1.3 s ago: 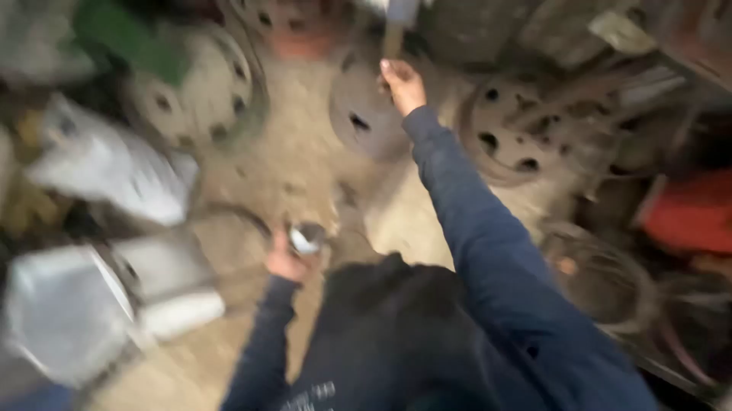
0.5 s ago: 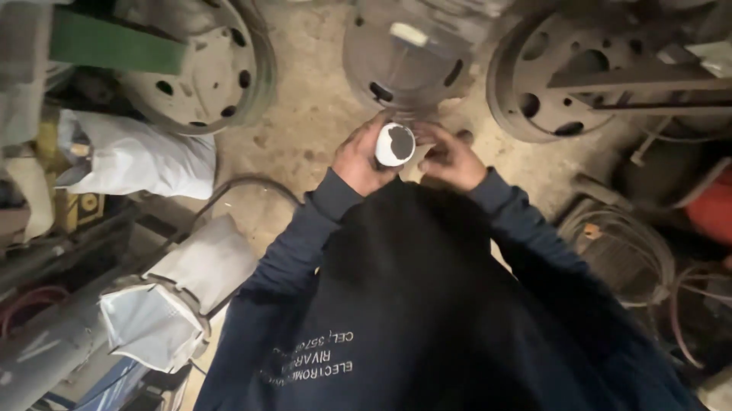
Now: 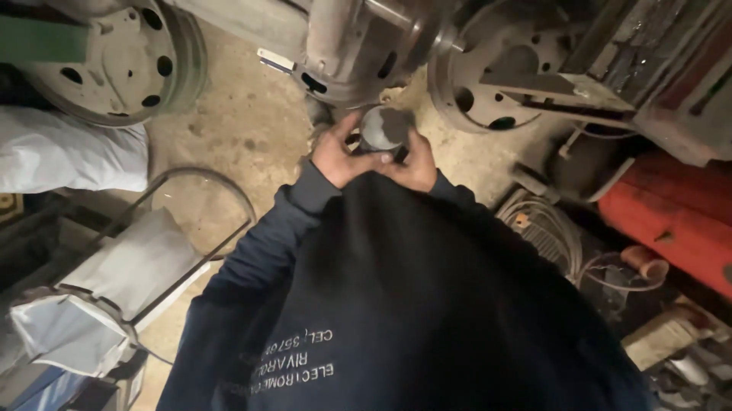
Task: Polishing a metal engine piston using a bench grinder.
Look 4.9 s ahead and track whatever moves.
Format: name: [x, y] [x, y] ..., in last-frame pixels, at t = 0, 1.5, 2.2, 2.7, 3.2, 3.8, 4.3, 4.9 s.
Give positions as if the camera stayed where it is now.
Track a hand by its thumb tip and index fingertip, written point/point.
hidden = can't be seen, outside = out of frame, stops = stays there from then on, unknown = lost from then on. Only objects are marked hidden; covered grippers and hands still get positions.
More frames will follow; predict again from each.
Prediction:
metal engine piston: [385, 129] [401, 59] [402, 56] [411, 59] [396, 51] [403, 47] [402, 61] [396, 52]
left hand: [387, 160]/[375, 108] [403, 87]/[393, 38] [407, 86]/[393, 43] [416, 85]/[408, 45] [402, 76]/[390, 35] [406, 73]/[394, 37] [407, 84]/[399, 45] [403, 72]/[390, 40]
right hand: [375, 164]/[386, 118] [387, 106]/[397, 59] [390, 99]/[400, 64] [399, 100]/[407, 69] [389, 94]/[398, 66] [391, 91]/[400, 63] [390, 106]/[397, 69] [389, 97]/[395, 70]

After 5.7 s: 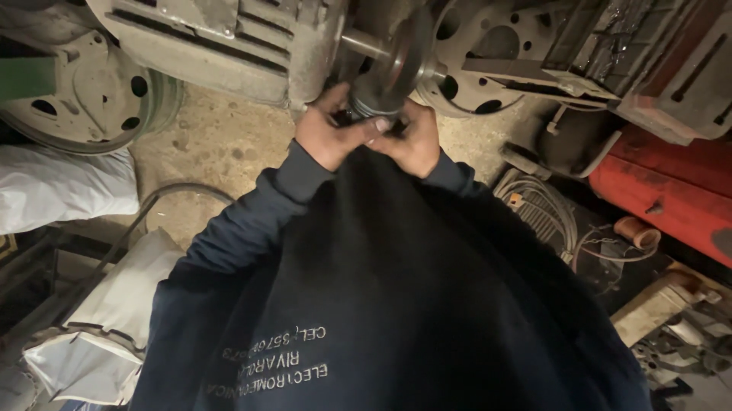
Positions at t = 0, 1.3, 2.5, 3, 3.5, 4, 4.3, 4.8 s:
metal engine piston: [375, 97] [371, 92] [376, 99] [372, 104] [370, 153] [371, 114] [380, 107] [379, 108]
left hand: [380, 124]/[371, 89] [377, 119]/[364, 85] [382, 128]/[372, 100] [378, 131]/[370, 95] [366, 184]/[367, 105] [380, 151]/[359, 86] [387, 140]/[367, 83] [384, 139]/[365, 90]
right hand: [368, 140]/[373, 106] [363, 133]/[365, 104] [369, 141]/[373, 104] [368, 145]/[373, 109] [370, 177]/[373, 117] [387, 178]/[389, 102] [378, 151]/[383, 98] [378, 145]/[382, 101]

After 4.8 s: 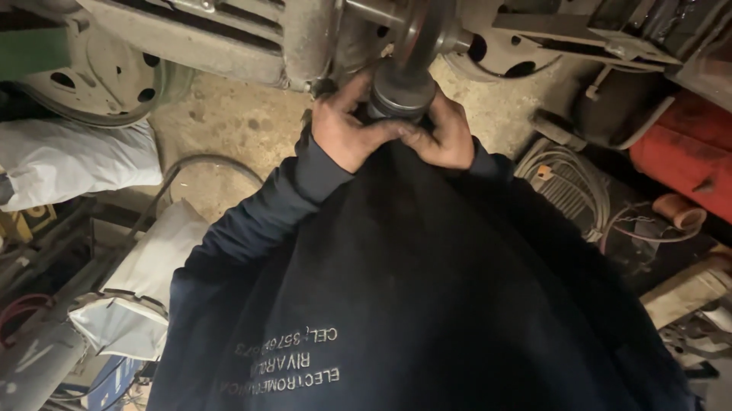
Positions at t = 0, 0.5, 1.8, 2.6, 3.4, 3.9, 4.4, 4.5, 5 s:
metal engine piston: [403, 91] [384, 80] [380, 78] [413, 85] [390, 92] [409, 84] [377, 78] [384, 79] [419, 83]
left hand: [407, 127]/[387, 70] [397, 119]/[369, 54] [389, 113]/[362, 52] [420, 116]/[401, 69] [393, 129]/[377, 67] [413, 122]/[403, 74] [379, 113]/[366, 66] [387, 113]/[372, 63] [423, 111]/[416, 71]
right hand: [400, 133]/[405, 81] [401, 116]/[394, 82] [400, 119]/[388, 84] [432, 119]/[415, 94] [401, 123]/[396, 93] [422, 118]/[414, 90] [393, 116]/[385, 89] [400, 112]/[389, 93] [438, 114]/[420, 90]

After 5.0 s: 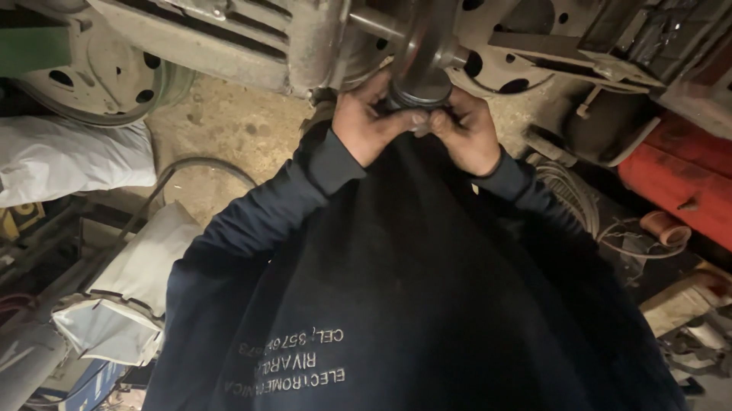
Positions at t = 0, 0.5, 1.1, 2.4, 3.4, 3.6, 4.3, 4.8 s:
metal engine piston: [419, 90] [380, 84] [388, 139] [400, 106] [412, 174] [412, 177] [398, 113] [390, 113]
left hand: [422, 117]/[416, 79] [383, 116]/[368, 70] [386, 172]/[379, 90] [405, 141]/[384, 81] [401, 205]/[406, 127] [402, 211]/[411, 136] [402, 153]/[382, 91] [394, 151]/[377, 91]
right hand: [437, 121]/[419, 98] [399, 115]/[387, 97] [398, 166]/[403, 105] [414, 140]/[403, 107] [409, 190]/[438, 131] [417, 198]/[437, 141] [413, 151]/[405, 113] [405, 149]/[400, 112]

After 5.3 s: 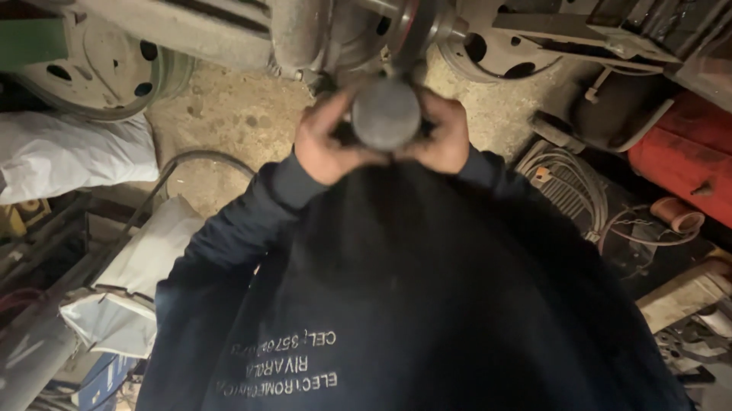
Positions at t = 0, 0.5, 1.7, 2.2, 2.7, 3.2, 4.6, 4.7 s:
metal engine piston: [385, 114] [397, 159] [400, 157] [395, 88] [409, 75] [416, 77] [399, 65] [390, 63]
left hand: [383, 149]/[359, 74] [386, 190]/[391, 116] [386, 193]/[400, 120] [392, 128]/[383, 54] [399, 111]/[390, 50] [405, 105]/[399, 49] [390, 93]/[386, 47] [386, 91]/[381, 48]
right hand: [398, 147]/[397, 94] [418, 180]/[411, 115] [427, 187]/[417, 113] [396, 136]/[400, 85] [405, 114]/[415, 72] [415, 114]/[417, 79] [401, 98]/[409, 72] [393, 99]/[399, 72]

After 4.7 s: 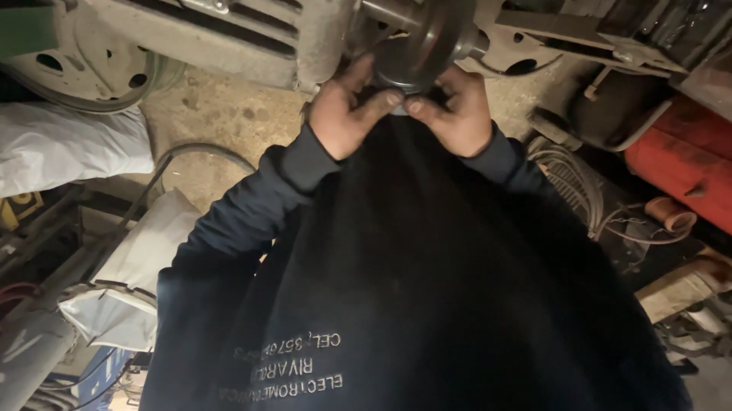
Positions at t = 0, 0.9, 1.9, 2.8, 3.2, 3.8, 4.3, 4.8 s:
metal engine piston: [404, 70] [426, 95] [416, 84] [403, 94] [402, 77] [402, 75] [414, 104] [420, 76]
left hand: [399, 98]/[394, 54] [416, 127]/[412, 72] [408, 118]/[403, 65] [394, 120]/[385, 69] [394, 107]/[380, 54] [395, 107]/[389, 57] [403, 134]/[397, 77] [412, 104]/[408, 51]
right hand: [406, 108]/[411, 79] [425, 134]/[428, 101] [417, 121]/[419, 93] [405, 127]/[406, 98] [409, 119]/[406, 87] [406, 114]/[408, 87] [413, 143]/[416, 110] [422, 108]/[423, 81]

